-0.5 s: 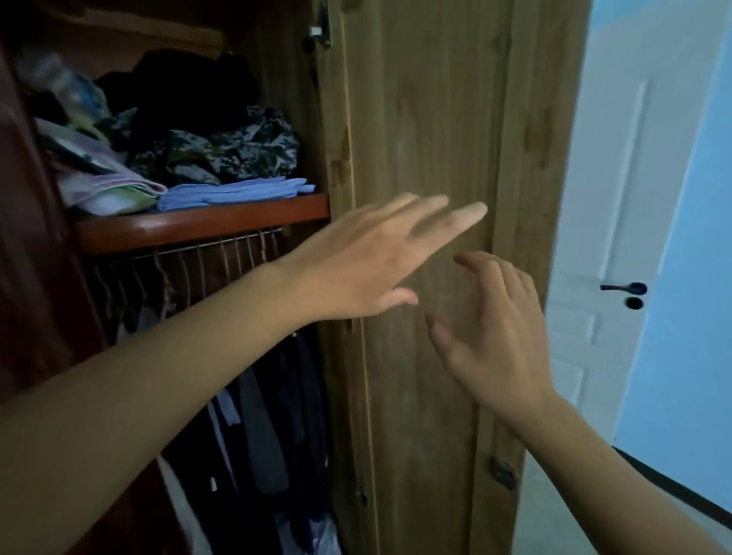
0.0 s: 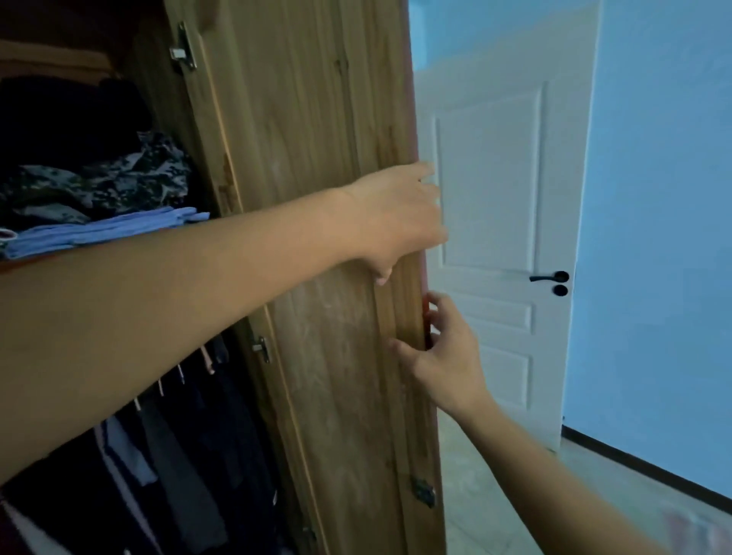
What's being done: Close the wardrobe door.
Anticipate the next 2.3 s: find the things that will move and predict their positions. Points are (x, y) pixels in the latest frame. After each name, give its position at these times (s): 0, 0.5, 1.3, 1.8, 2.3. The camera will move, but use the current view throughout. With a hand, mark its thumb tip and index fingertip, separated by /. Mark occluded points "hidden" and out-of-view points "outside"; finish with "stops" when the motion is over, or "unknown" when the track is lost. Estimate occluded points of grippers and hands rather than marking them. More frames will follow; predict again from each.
wooden wardrobe door: (337, 298) (291, 325) (90, 316) (90, 284) (102, 272)
right hand: (387, 338)/(409, 296) (320, 402)/(326, 353) outside/(31, 409) outside/(24, 379) outside/(24, 368)

